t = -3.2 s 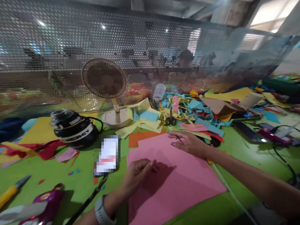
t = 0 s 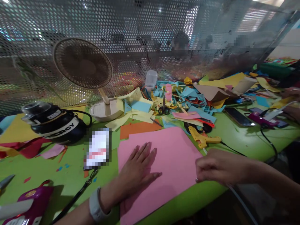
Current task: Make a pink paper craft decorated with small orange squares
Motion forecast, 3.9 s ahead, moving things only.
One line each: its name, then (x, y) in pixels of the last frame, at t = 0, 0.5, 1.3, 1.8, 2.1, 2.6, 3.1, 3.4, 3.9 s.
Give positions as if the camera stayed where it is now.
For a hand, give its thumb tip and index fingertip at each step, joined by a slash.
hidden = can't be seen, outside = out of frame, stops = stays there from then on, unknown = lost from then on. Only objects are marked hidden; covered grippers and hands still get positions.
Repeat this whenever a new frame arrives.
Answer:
pink paper sheet: (162, 167) (161, 167) (162, 168) (162, 168) (162, 167) (162, 167) (161, 165) (161, 162) (158, 159)
left hand: (158, 176)/(157, 151) (159, 176)/(157, 151) (160, 175)/(157, 151) (161, 171)/(159, 152) (161, 172)/(160, 153) (154, 169)/(161, 167) (152, 156)/(149, 164) (150, 158)/(153, 147) (153, 175)/(152, 149)
right hand: (196, 183)/(202, 188) (177, 159)/(168, 152) (174, 163)/(169, 155) (171, 171)/(167, 150) (172, 169)/(166, 159) (182, 158)/(177, 160) (164, 186)/(162, 156) (162, 178)/(161, 152) (157, 174)/(156, 149)

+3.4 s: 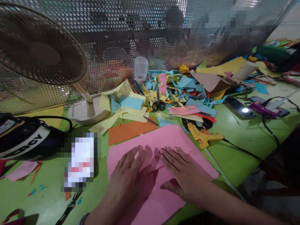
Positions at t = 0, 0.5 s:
left hand: (146, 167)/(148, 153) (151, 183)/(148, 155)
right hand: (161, 188)/(158, 157) (155, 184)/(152, 155)

